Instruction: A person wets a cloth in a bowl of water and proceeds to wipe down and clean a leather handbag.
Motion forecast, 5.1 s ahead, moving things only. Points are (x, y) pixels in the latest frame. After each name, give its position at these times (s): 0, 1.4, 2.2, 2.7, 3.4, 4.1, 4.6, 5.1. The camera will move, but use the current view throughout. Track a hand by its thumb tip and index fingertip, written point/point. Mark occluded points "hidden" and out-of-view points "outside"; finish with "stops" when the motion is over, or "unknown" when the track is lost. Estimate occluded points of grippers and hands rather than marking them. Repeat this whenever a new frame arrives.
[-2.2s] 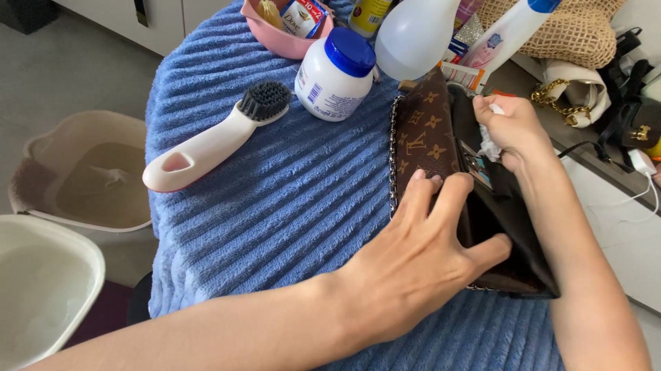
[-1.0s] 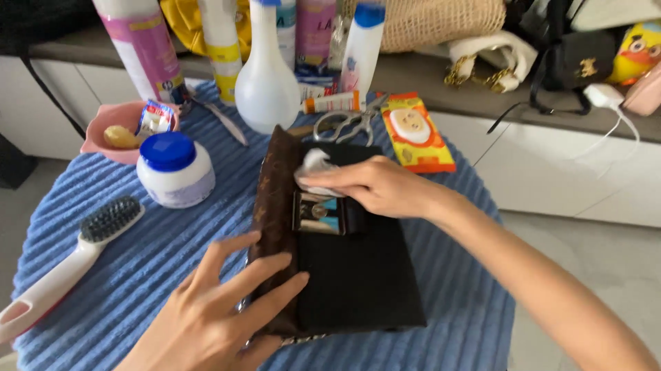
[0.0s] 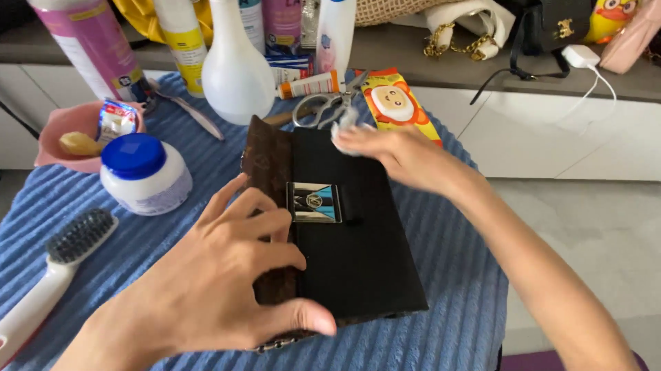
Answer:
brown monogram handbag with black flap and chain: (330, 227) (320, 240) (312, 241) (311, 242) (298, 244) (286, 245) (285, 246) (285, 252)
white wipe cloth: (347, 132) (373, 168) (334, 194) (331, 201) (304, 185) (277, 169) (270, 179) (255, 187)
left hand: (330, 334)/(296, 281) (267, 204)/(245, 165) (259, 212)/(240, 161) (257, 215)/(239, 164) (254, 208)/(234, 163) (227, 196)/(237, 177) (228, 194)/(238, 193) (226, 193)/(235, 192)
right hand: (377, 162)/(331, 151) (371, 191)/(370, 161) (302, 232)/(300, 190) (298, 241)/(293, 194) (285, 159)/(285, 184) (271, 115)/(274, 149) (252, 131)/(254, 156) (239, 137)/(238, 160)

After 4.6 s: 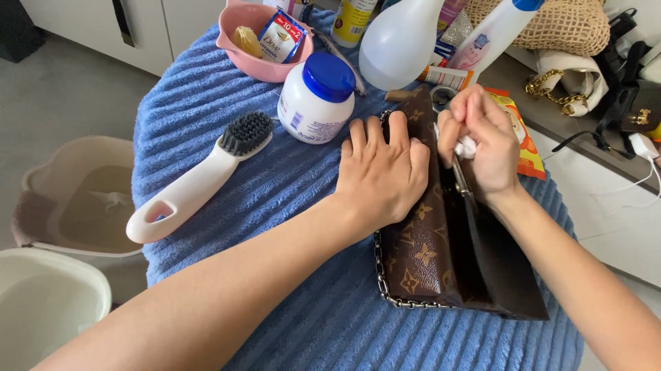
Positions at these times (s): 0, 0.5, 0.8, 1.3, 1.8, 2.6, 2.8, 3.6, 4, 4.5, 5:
brown monogram handbag with black flap and chain: (452, 214) (452, 220) (453, 222) (464, 217) (464, 219) (469, 220) (469, 219) (485, 212) (496, 216) (469, 210) (485, 153)
white wipe cloth: (464, 146) (450, 149) (460, 143) (474, 134) (516, 162) (512, 134) (528, 189) (524, 206) (542, 196) (602, 76) (607, 119)
left hand: (417, 146)/(408, 148) (414, 144)/(401, 146) (415, 151)/(400, 151) (452, 154)/(401, 138) (440, 160)/(409, 149) (454, 154)/(411, 133) (453, 154)/(411, 137) (536, 340)/(571, 277) (496, 339)/(519, 218) (410, 302)/(430, 214) (462, 206)/(425, 135)
right hand: (478, 95)/(456, 120) (471, 96)/(443, 117) (474, 90)/(449, 108) (474, 95)/(471, 92) (518, 188)/(488, 173) (515, 156)/(494, 140) (549, 214)/(510, 209) (521, 188)/(515, 182) (545, 184)/(538, 171) (603, 78)/(620, 59) (609, 104)/(617, 69)

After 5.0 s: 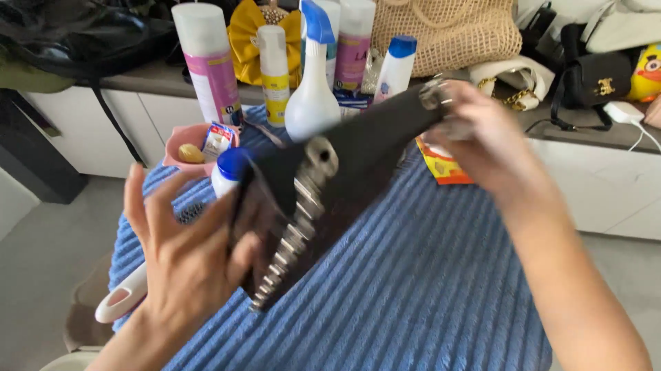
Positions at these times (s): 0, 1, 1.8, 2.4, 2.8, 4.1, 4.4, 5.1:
brown monogram handbag with black flap and chain: (330, 185) (356, 166) (353, 164) (364, 178) (361, 183) (369, 178) (356, 183) (358, 183)
white wipe cloth: (454, 126) (462, 154) (451, 181) (469, 231) (557, 152) (300, 144) (426, 145) (320, 215)
left hand: (260, 236)/(248, 192) (270, 194)/(269, 189) (273, 211)/(271, 209) (280, 262)/(275, 259) (293, 164)/(271, 121) (257, 162)/(261, 140) (257, 156)/(264, 141) (255, 155)/(263, 141)
right hand: (449, 115)/(441, 89) (461, 150)/(453, 135) (452, 150)/(444, 178) (461, 195)/(457, 225) (542, 144)/(539, 136) (279, 177)/(255, 183) (433, 144)/(422, 118) (328, 242)/(295, 245)

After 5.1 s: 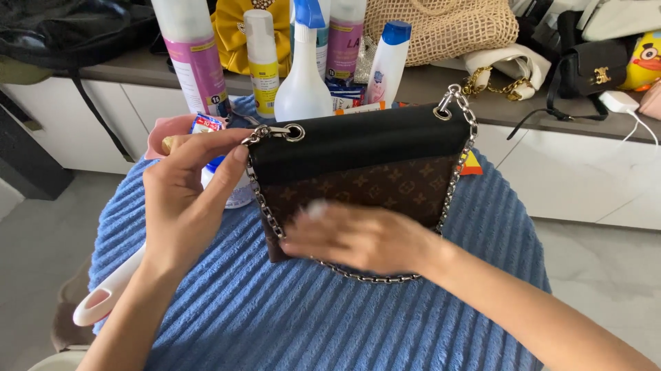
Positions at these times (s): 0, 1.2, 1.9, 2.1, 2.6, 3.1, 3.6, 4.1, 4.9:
white wipe cloth: (314, 211) (358, 210) (401, 242) (552, 82) (430, 215) (462, 90) (434, 141) (409, 230) (447, 186)
left hand: (242, 149)/(251, 134) (268, 165)/(251, 129) (267, 170)/(246, 139) (267, 169)/(245, 138) (263, 170)/(240, 137) (267, 178)/(244, 143) (266, 174)/(244, 142) (270, 177)/(247, 142) (271, 175)/(251, 148)
right hand: (322, 240)/(287, 244) (370, 231)/(341, 238) (461, 253)/(414, 250) (546, 118)/(569, 90) (465, 247)/(422, 237) (459, 142)/(444, 115) (476, 179)/(474, 190) (454, 251)/(403, 241) (451, 199)/(441, 181)

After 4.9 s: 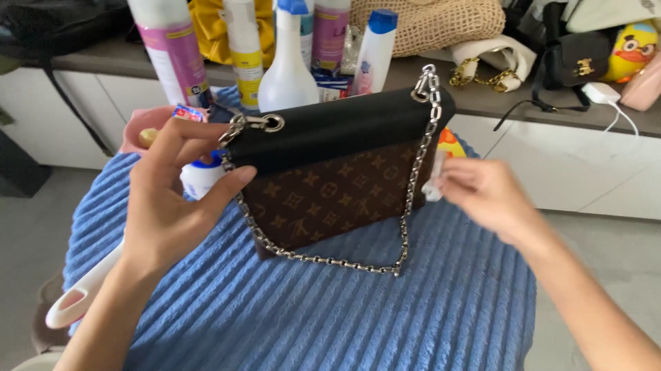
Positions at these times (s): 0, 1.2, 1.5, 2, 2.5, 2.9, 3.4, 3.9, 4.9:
brown monogram handbag with black flap and chain: (336, 170) (383, 212) (364, 220) (372, 212) (370, 219) (368, 207) (363, 215) (372, 215) (340, 202)
white wipe cloth: (435, 177) (510, 179) (445, 225) (298, 261) (481, 230) (301, 270) (408, 241) (481, 193) (444, 229)
left hand: (251, 167)/(228, 138) (345, 270)/(352, 270) (286, 185)/(278, 181) (289, 180)/(287, 175) (308, 247)/(315, 215) (267, 303)/(281, 216) (265, 289)/(269, 233) (304, 287)/(293, 272) (257, 243)/(253, 233)
right hand: (439, 190)/(429, 172) (509, 188)/(512, 197) (456, 253)/(441, 251) (321, 277)/(290, 295) (500, 240)/(479, 241) (354, 264)/(319, 299) (445, 242)/(404, 259) (492, 217)/(485, 193) (448, 241)/(433, 211)

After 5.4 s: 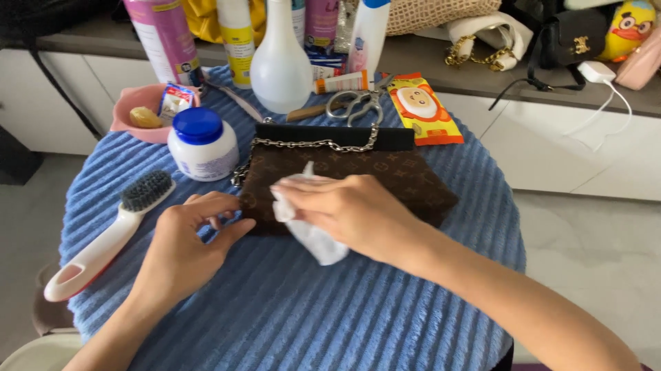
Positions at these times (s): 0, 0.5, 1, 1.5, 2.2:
brown monogram handbag with black flap and chain: (346, 173) (343, 178) (335, 183) (333, 181) (330, 181)
white wipe cloth: (308, 218) (259, 217) (419, 215) (424, 209) (391, 222)
left hand: (250, 225)/(250, 216) (252, 228)/(245, 221) (258, 226)/(247, 213) (262, 237)/(247, 225) (262, 240)/(254, 208)
right hand: (299, 222)/(276, 193) (247, 216)/(225, 179) (419, 225)/(392, 187) (425, 222)/(383, 184) (412, 249)/(369, 185)

